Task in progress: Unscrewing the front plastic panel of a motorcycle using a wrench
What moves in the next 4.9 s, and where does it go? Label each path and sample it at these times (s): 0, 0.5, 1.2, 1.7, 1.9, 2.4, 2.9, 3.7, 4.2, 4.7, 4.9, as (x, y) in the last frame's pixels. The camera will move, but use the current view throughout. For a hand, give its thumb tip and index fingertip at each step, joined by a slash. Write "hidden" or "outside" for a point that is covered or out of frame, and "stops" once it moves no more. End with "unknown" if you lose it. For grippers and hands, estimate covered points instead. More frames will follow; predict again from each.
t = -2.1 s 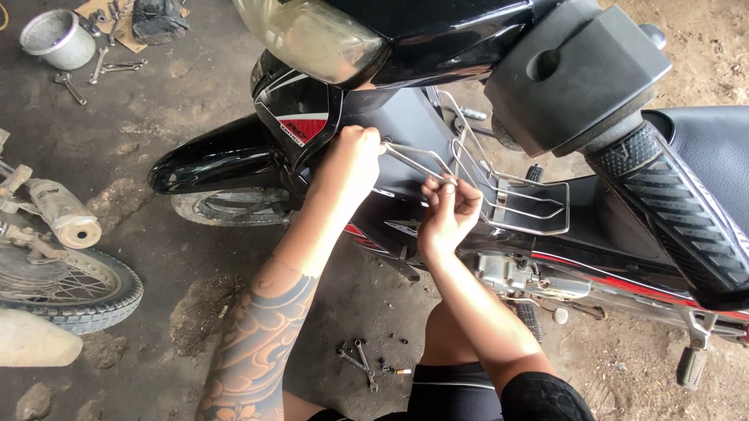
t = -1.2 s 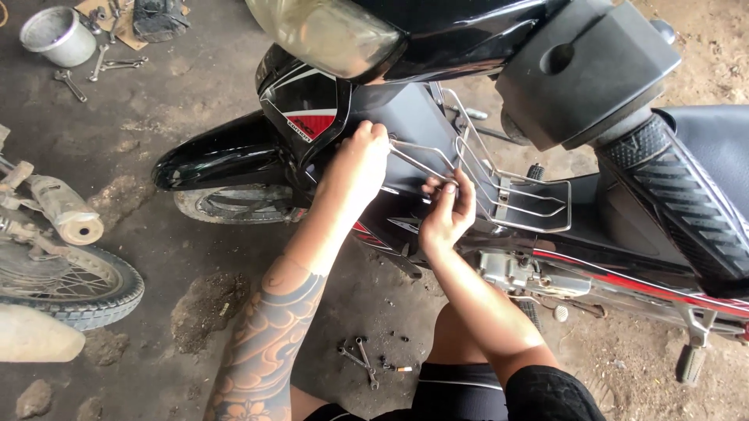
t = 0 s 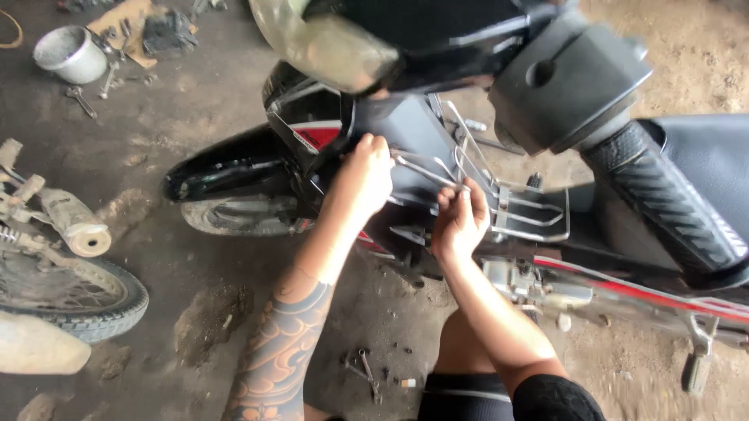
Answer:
metal wrench: (426, 173) (424, 172) (428, 164) (423, 174) (417, 183) (411, 146) (421, 161) (421, 167) (418, 164) (413, 153) (415, 158)
right hand: (464, 193)/(467, 181) (443, 192)/(448, 177) (460, 168)/(466, 155) (452, 191)/(462, 185) (440, 202)/(451, 199) (432, 133)/(431, 124) (460, 159)/(466, 154) (460, 177)/(463, 172) (468, 174)/(465, 165) (434, 142)/(432, 132) (400, 142)/(383, 146)

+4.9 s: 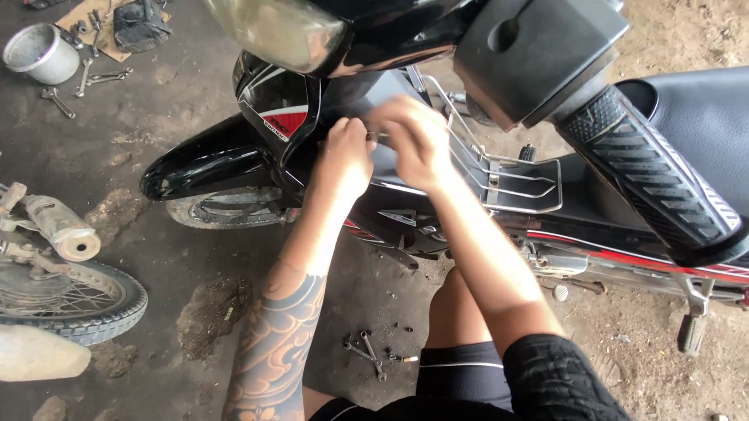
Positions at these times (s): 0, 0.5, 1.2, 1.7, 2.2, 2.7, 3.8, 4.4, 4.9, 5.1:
metal wrench: (400, 133) (407, 142) (444, 171) (405, 193) (408, 189) (413, 145) (399, 153) (400, 114) (430, 147) (425, 168)
left hand: (370, 142)/(362, 145) (370, 138)/(364, 139) (376, 150)/(361, 139) (369, 142)/(360, 136) (370, 138)/(359, 147) (361, 145)/(365, 149) (369, 141)/(372, 140) (369, 144)/(370, 142) (384, 130)/(383, 134) (378, 134)/(380, 138)
right hand: (382, 116)/(364, 120) (450, 154)/(450, 143) (487, 155)/(488, 143) (440, 176)/(436, 165) (446, 174)/(441, 162) (462, 153)/(460, 143) (436, 175)/(437, 169) (430, 88)/(444, 65) (454, 167)/(460, 152) (433, 184)/(437, 170)

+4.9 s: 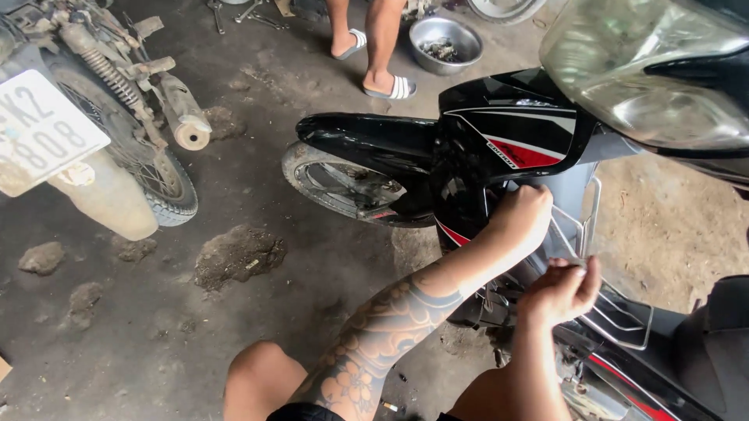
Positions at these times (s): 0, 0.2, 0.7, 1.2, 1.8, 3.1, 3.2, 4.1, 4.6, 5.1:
metal wrench: (564, 240) (542, 253) (552, 239) (564, 222) (576, 200) (701, 351) (730, 374) hidden hidden outside
small metal bolt: hidden hidden hidden hidden hidden hidden hidden (528, 202) (523, 223) (533, 213)
left hand: (541, 205)/(535, 207) (538, 206)/(534, 209) (529, 205)/(527, 200) (524, 207)/(520, 198) (513, 210)/(511, 211) (528, 210)/(523, 209) (529, 210)/(523, 210) (526, 211)/(512, 217) (531, 222)/(519, 224) (543, 218)/(533, 217)
right hand: (578, 268)/(592, 258) (542, 270)/(553, 261) (542, 263)/(552, 257) (597, 246)/(619, 240) (602, 185)/(597, 175) outside outside unknown

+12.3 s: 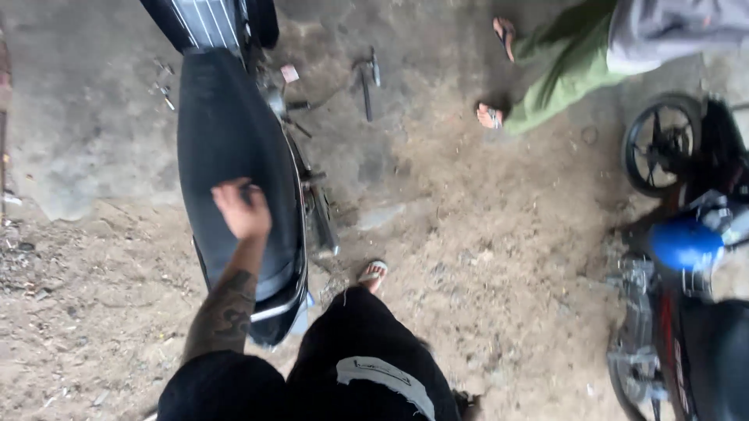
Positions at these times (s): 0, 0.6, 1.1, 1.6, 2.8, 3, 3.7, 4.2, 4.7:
metal wrench: hidden (463, 80) outside outside hidden hidden hidden hidden hidden
left hand: (253, 189)/(250, 181) (335, 186)/(331, 186) (267, 1)/(257, 1) outside outside outside outside outside outside
right hand: (492, 374)/(486, 383) (476, 53)/(474, 61) outside outside outside outside outside outside outside

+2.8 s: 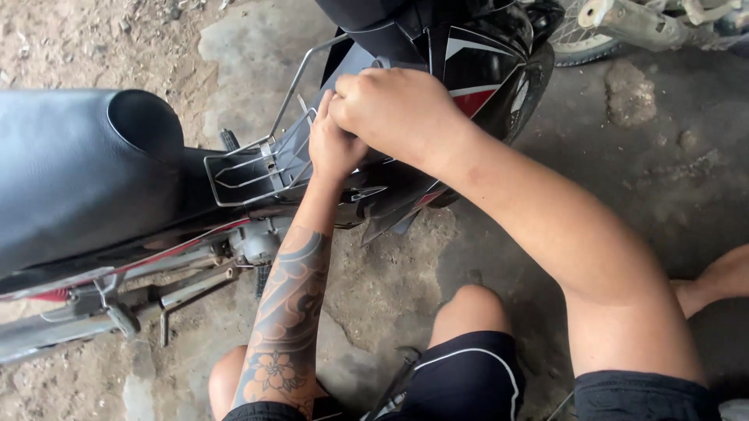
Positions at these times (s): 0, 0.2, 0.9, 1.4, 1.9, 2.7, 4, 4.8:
metal wrench: hidden hidden hidden hidden hidden (350, 121) (369, 132) (368, 103)
left hand: (370, 124)/(355, 101) (373, 124)/(355, 113) (377, 124)/(346, 107) (373, 121)/(351, 106) (371, 123)/(349, 102) (385, 120)/(357, 98) (351, 152)/(346, 157) (347, 97)/(337, 101)
right hand: (369, 107)/(360, 115) (378, 113)/(364, 119) (376, 110)/(367, 123) (371, 105)/(361, 122) (349, 109)/(340, 121) (372, 153)/(388, 116) (376, 156)/(392, 121) (384, 123)/(393, 113)

